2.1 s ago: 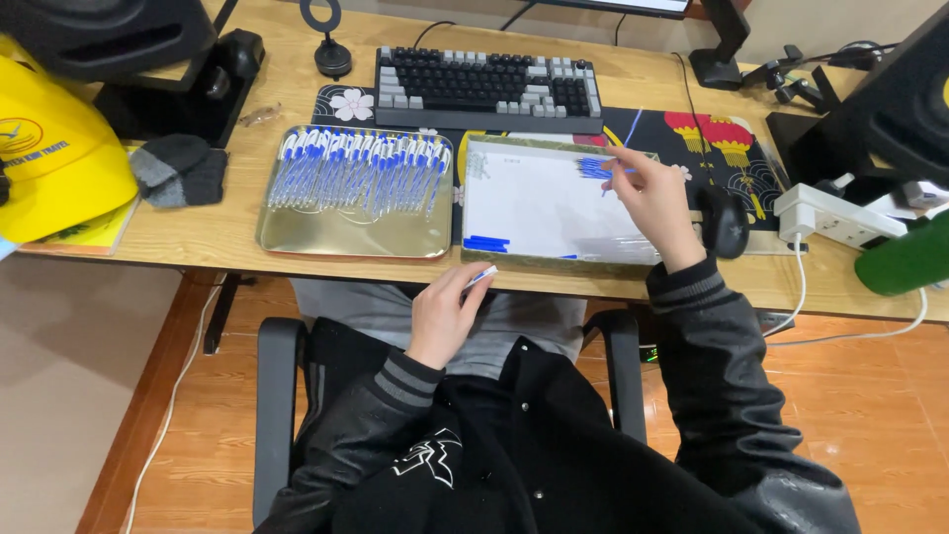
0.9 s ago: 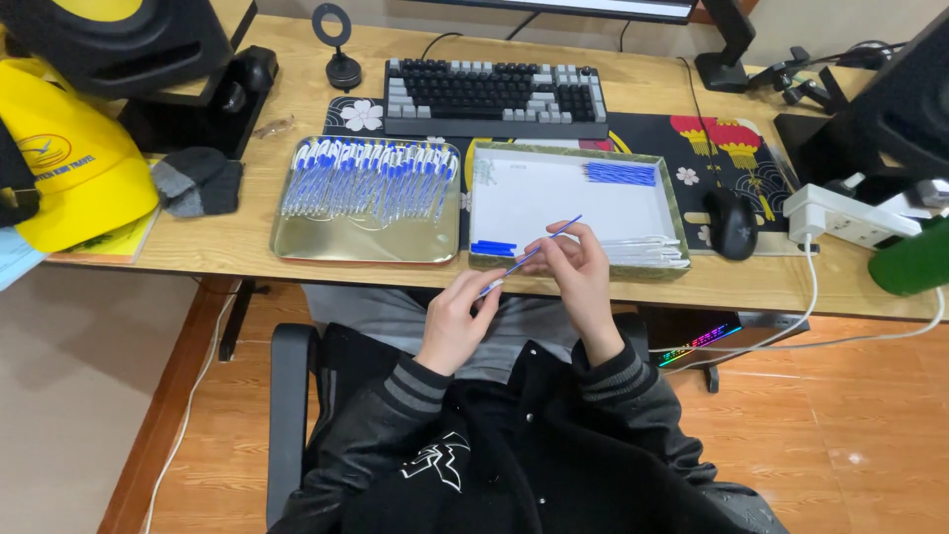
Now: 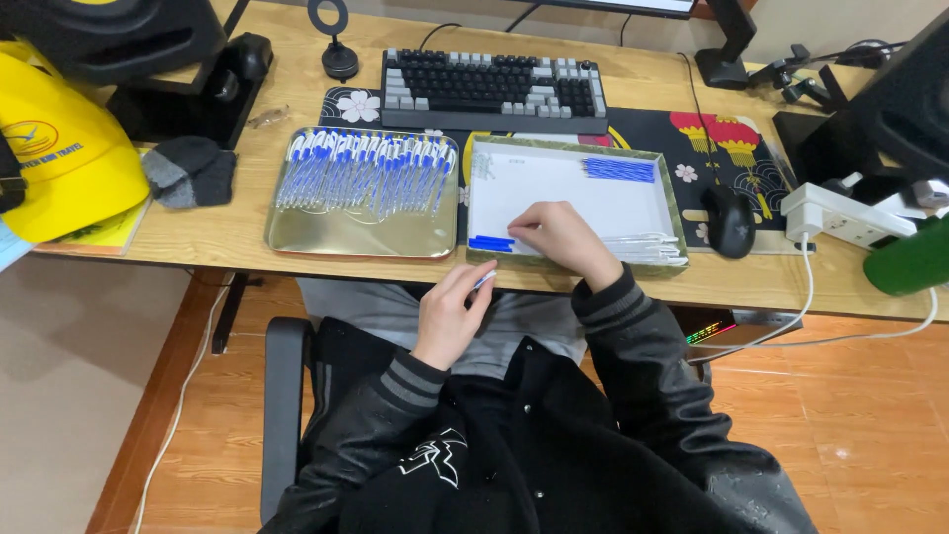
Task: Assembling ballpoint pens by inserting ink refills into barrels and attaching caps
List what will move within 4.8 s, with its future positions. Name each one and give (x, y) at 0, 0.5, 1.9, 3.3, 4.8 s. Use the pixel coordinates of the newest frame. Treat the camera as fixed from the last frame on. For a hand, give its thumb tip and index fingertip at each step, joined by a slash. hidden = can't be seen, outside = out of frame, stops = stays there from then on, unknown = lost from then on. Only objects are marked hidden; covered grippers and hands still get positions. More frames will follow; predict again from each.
clear pen barrel with white clip: (480, 283) (479, 283) (471, 282) (477, 278) (507, 293)
blue pen plunger cap: (497, 239) (505, 226) (501, 254) (492, 266) hidden
left hand: (490, 281)/(497, 263) (491, 282)/(497, 264) (486, 276)/(484, 264) (490, 278)/(490, 260) (506, 298)/(503, 293)
right hand: (513, 233)/(506, 225) (514, 228)/(509, 222) (493, 264)/(486, 252) (495, 261)/(491, 255) (562, 278)/(588, 225)

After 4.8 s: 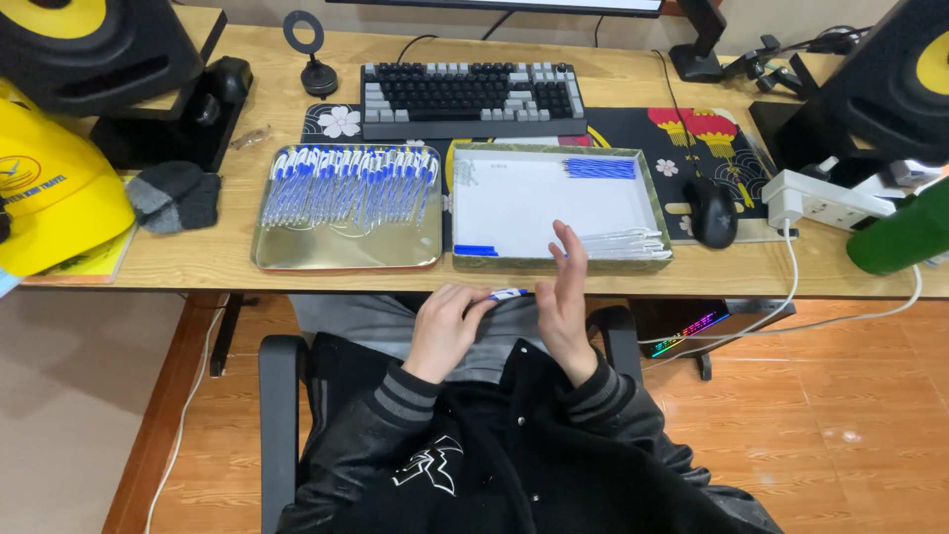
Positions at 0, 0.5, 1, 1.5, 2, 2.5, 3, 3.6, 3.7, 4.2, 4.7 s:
clear pen barrel with white clip: (494, 297) (493, 306) (504, 302) (478, 280) (336, 157) hidden hidden hidden hidden hidden hidden
clear pen barrel with white clip: hidden hidden hidden hidden hidden hidden (607, 235) (601, 192) (575, 202) (463, 247) (457, 251)
left hand: (493, 302)/(490, 297) (506, 311)/(508, 300) (503, 308)/(500, 301) (480, 287)/(477, 280) (337, 177)/(337, 159) (350, 184)/(351, 180) (425, 227)/(434, 216) (428, 227)/(437, 210) (456, 230)/(463, 209) (459, 256)/(460, 234) (456, 263)/(455, 244)
right hand: (543, 279)/(566, 225) (522, 299)/(548, 229) (571, 278)/(582, 221) (590, 269)/(595, 217) (647, 215)/(644, 191) (623, 222)/(618, 220) (613, 235)/(609, 227) (605, 208)/(602, 200) (582, 212)/(572, 204) (485, 181)/(483, 182) (495, 178)/(494, 174)

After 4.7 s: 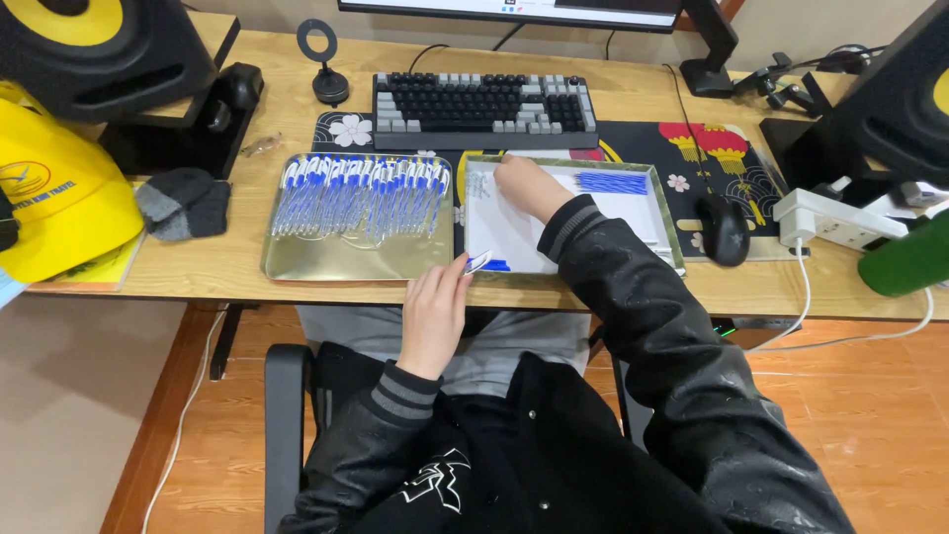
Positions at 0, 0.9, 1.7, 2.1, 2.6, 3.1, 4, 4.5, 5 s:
clear pen barrel with white clip: (470, 267) (484, 288) (496, 301) (496, 298) (500, 294) stops
thin blue ink refill: hidden hidden hidden hidden hidden hidden hidden (602, 200) (593, 167)
left hand: (469, 279)/(469, 259) (485, 298)/(488, 276) (502, 308)/(503, 288) (494, 306)/(502, 287) (496, 306)/(495, 291) stops
right hand: (505, 190)/(504, 187) (510, 256)/(503, 245) (513, 280)/(512, 270) (512, 285)/(510, 277) (520, 283)/(518, 272) (559, 234)/(555, 218) (625, 194)/(626, 192) (618, 205)/(620, 201) (603, 205)/(601, 184)

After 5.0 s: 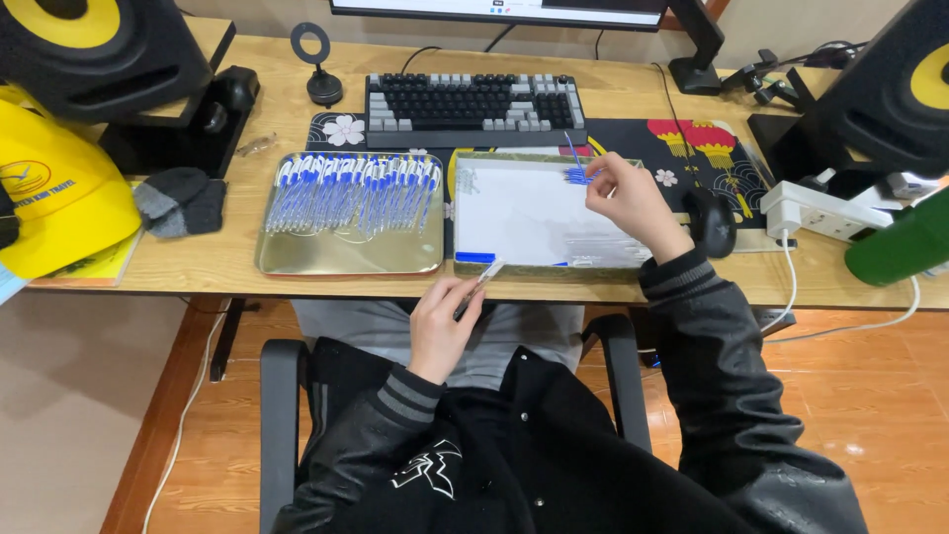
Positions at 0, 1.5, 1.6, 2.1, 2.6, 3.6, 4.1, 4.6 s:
clear pen barrel with white clip: (482, 280) (478, 280) (478, 280) (455, 279) (459, 277) stops
thin blue ink refill: (578, 160) (531, 220) (522, 229) hidden hidden hidden hidden hidden
blue pen plunger cap: hidden hidden hidden hidden hidden (516, 203) (505, 233) (501, 233)
left hand: (479, 293)/(479, 282) (475, 292)/(475, 281) (476, 292)/(476, 281) (461, 284)/(457, 273) (463, 286)/(459, 275) stops
right hand: (589, 196)/(586, 176) (543, 201)/(548, 187) (532, 209)/(537, 195) (483, 244)/(478, 240) (480, 254)/(472, 250) (522, 205)/(506, 203) (507, 228)/(498, 227) (503, 231)/(491, 222)

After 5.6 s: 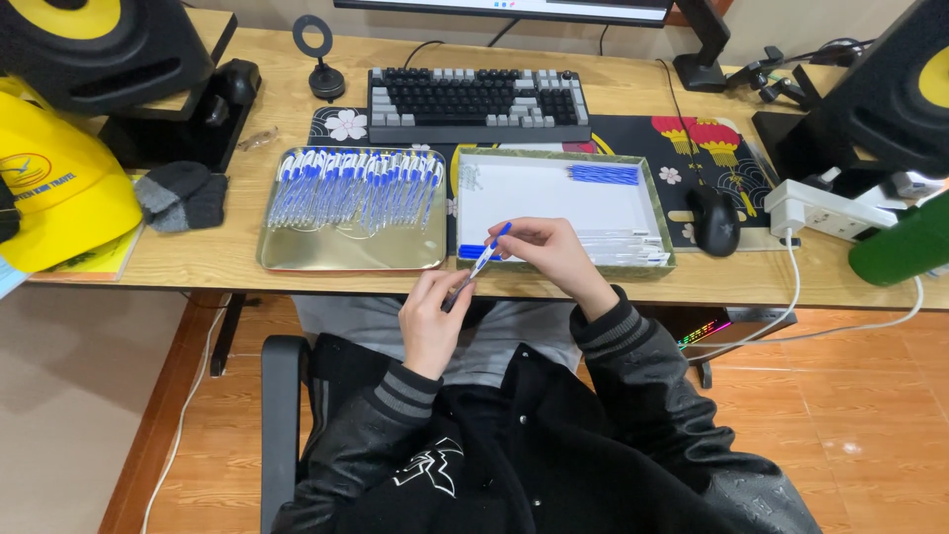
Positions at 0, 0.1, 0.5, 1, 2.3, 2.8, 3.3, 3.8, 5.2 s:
clear pen barrel with white clip: (473, 271) (473, 271) (473, 271) (471, 271) (478, 274) (478, 272) (477, 274) (477, 275) (378, 186)
left hand: (472, 285)/(468, 272) (471, 285)/(467, 272) (472, 286)/(468, 272) (469, 284)/(467, 271) (469, 284)/(476, 266) (466, 282)/(471, 266) (467, 283)/(469, 260) (468, 285)/(473, 270) (377, 227)/(373, 199)
right hand: (496, 239)/(487, 230) (499, 238)/(489, 219) (502, 229)/(498, 227) (495, 242)/(490, 241) (515, 285)/(504, 283) (515, 297)/(513, 256) (513, 299)/(506, 259) (517, 300)/(522, 255) (528, 289)/(518, 262)

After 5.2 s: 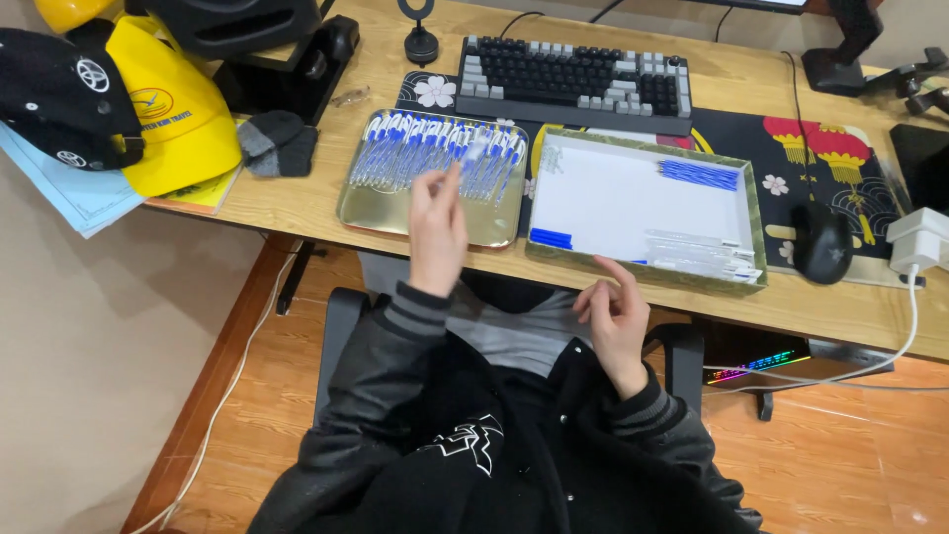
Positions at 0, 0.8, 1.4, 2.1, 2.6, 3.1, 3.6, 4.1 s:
clear pen barrel with white clip: hidden hidden hidden (688, 220) (583, 234) (502, 210) (507, 222) (524, 222)
left hand: (456, 198)/(458, 169) (451, 164)/(444, 165) (475, 170)/(463, 156) (512, 212)/(517, 203) (566, 230)/(586, 267) (517, 236)/(519, 233) (523, 251)/(510, 247) (526, 251)/(512, 242)
right hand: (600, 284)/(594, 254) (705, 242)/(690, 224) (675, 224)/(669, 218) (680, 215)/(682, 209) (569, 254)/(561, 242) (585, 187)/(582, 185) (565, 172)/(566, 151) (595, 165)/(592, 153)

